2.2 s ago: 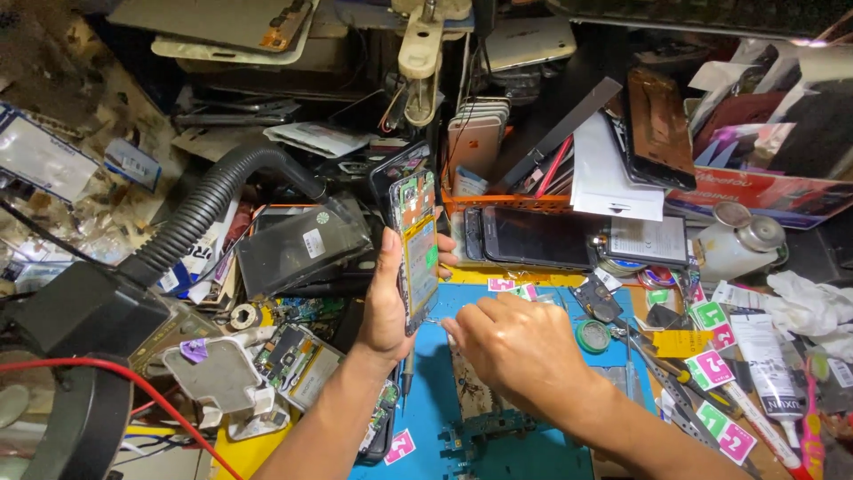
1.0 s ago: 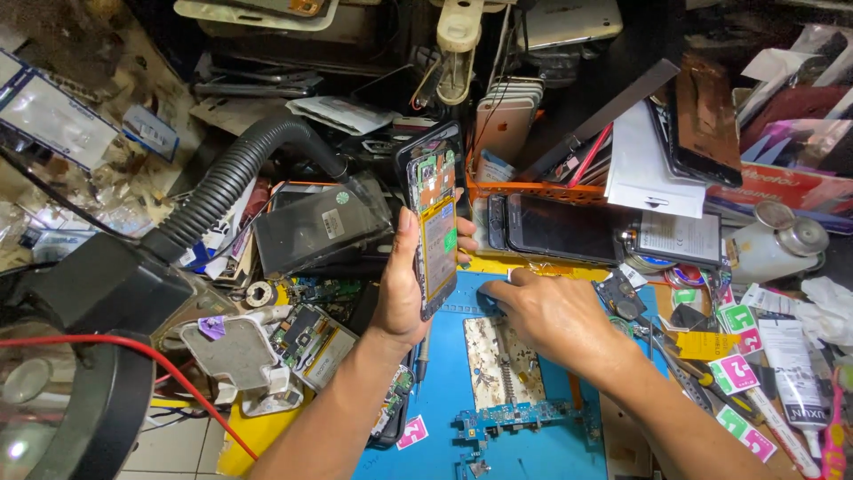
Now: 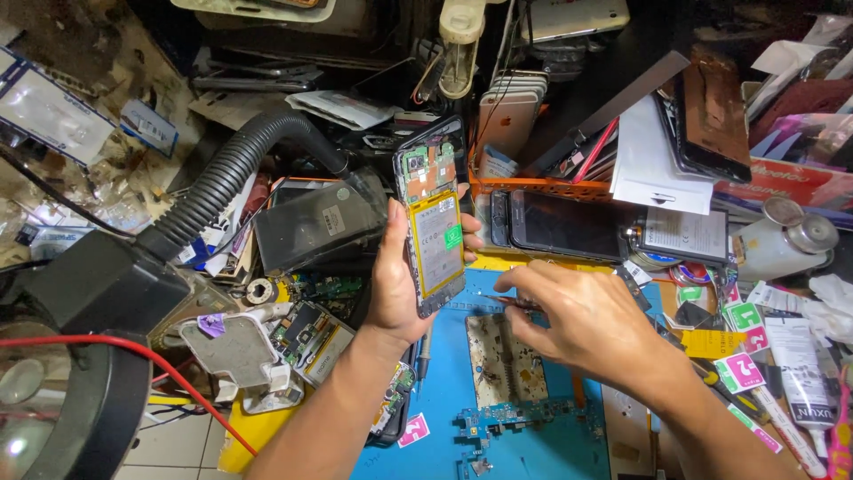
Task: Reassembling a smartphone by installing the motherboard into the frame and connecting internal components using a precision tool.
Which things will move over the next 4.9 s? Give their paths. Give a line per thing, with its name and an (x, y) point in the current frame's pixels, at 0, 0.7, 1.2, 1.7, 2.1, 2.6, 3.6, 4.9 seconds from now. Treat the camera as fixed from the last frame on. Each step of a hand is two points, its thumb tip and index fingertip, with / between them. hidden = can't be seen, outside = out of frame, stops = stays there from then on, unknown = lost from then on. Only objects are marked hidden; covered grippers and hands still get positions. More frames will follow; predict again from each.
opened smartphone with yellow-edged battery: (432, 227) (440, 232) (454, 233) stops
small precision screwdriver: (512, 301) (477, 300) (471, 295) (477, 299) (482, 302) (482, 303) (479, 301) (473, 297)
left hand: (390, 205)/(459, 191) (396, 209)/(479, 196) (422, 228)/(483, 234) (419, 224)/(482, 233) (420, 222)/(483, 234) (424, 222)/(481, 228) (416, 217)/(481, 231) (417, 217)/(477, 221)
right hand: (514, 307)/(504, 294) (482, 315)/(488, 302) (493, 303)/(479, 293) (476, 307)/(497, 304) (473, 312)/(497, 302) (476, 307)/(519, 319) (478, 306)/(497, 303) (481, 300)/(506, 311)

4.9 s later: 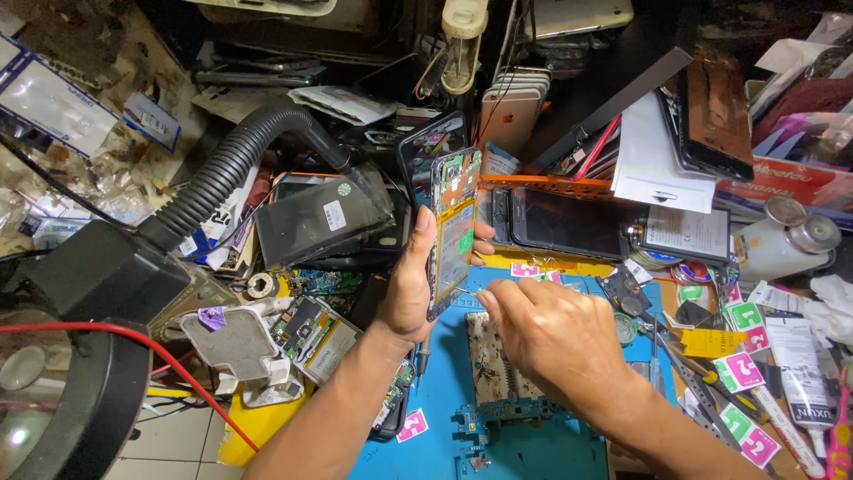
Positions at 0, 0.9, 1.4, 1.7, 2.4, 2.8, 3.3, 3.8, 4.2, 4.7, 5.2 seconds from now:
opened smartphone with yellow-edged battery: (453, 231) (445, 226) (445, 227) (439, 227) (435, 224) (435, 224) (453, 230) stops
small precision screwdriver: (475, 295) (499, 285) (493, 300) (495, 302) (476, 305) (470, 303) (471, 304) (469, 303) (466, 300) (473, 305) (481, 309)
left hand: (420, 214)/(480, 219) (416, 216)/(473, 219) (415, 215)/(472, 213) (401, 206)/(469, 194) (388, 199)/(468, 187) (393, 201)/(469, 189) (417, 217)/(482, 225) (422, 221)/(482, 227) (428, 221)/(483, 229) (424, 221)/(482, 229) (420, 217)/(482, 227)
right hand: (483, 298)/(508, 309) (512, 291)/(508, 285) (510, 300)/(494, 298) (515, 305)/(498, 300) (478, 316)/(487, 309) (479, 315)/(481, 308) (478, 318)/(489, 311) (479, 317)/(509, 333) (472, 308)/(516, 327) (470, 316)/(504, 322) (463, 326)/(506, 314)

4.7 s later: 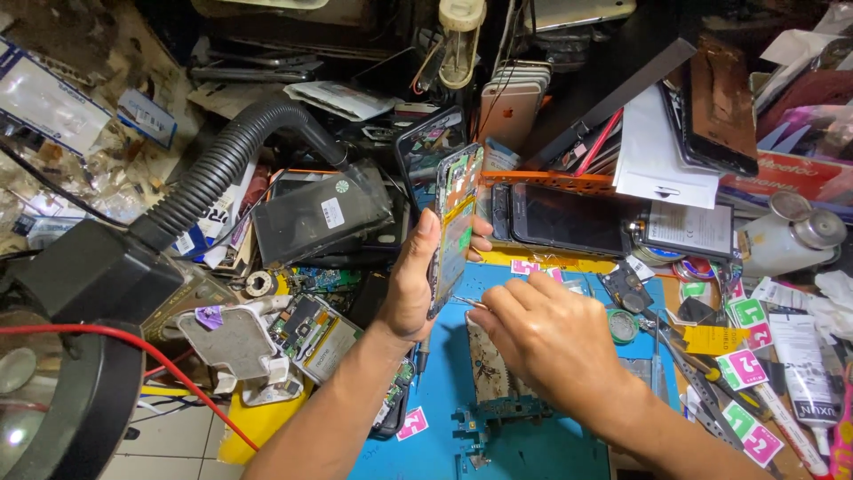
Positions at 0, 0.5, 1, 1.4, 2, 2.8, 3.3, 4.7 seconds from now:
opened smartphone with yellow-edged battery: (456, 228) (452, 227) (451, 226) (454, 228) (429, 220) (432, 222) (439, 223) (451, 227)
left hand: (422, 218)/(482, 225) (418, 214)/(481, 223) (416, 212)/(483, 226) (422, 214)/(480, 218) (382, 196)/(460, 177) (386, 200)/(464, 181) (392, 203)/(470, 184) (415, 214)/(479, 205)
right hand: (469, 314)/(504, 319) (463, 324)/(506, 311) (473, 308)/(509, 321) (473, 311)/(507, 322) (480, 304)/(496, 303) (475, 311)/(493, 312) (476, 308)/(507, 321) (476, 303)/(516, 325)

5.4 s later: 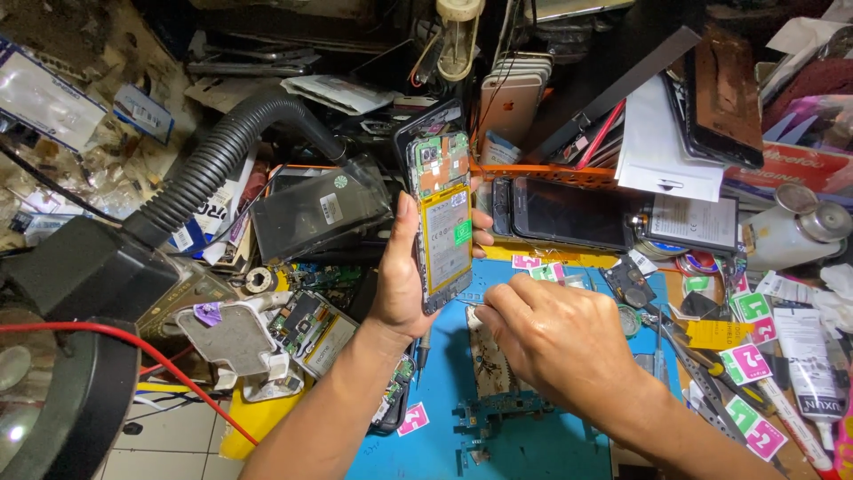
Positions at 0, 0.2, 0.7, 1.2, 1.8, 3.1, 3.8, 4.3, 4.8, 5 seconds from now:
opened smartphone with yellow-edged battery: (444, 221) (437, 219) (440, 224) (458, 231) (433, 219) (435, 183) stops
small precision screwdriver: (472, 304) (483, 285) (479, 312) (467, 317) (508, 265) (561, 284) (546, 267) (542, 254) (516, 253) (514, 254)
left hand: (400, 201)/(475, 184) (390, 194)/(473, 181) (393, 196)/(474, 179) (420, 209)/(490, 190) (376, 192)/(471, 167) (495, 264)/(501, 210) (494, 264)/(504, 259) (495, 263)/(506, 245) (490, 260)/(498, 247) (494, 257)/(488, 199)
right hand: (479, 309)/(507, 311) (488, 293)/(502, 291) (462, 309)/(469, 298) (464, 312)/(473, 315) (483, 273)/(478, 271) (538, 281)/(543, 268) (540, 270)/(547, 264) (526, 262)/(524, 239) (525, 271)/(514, 246) (527, 269)/(511, 245)

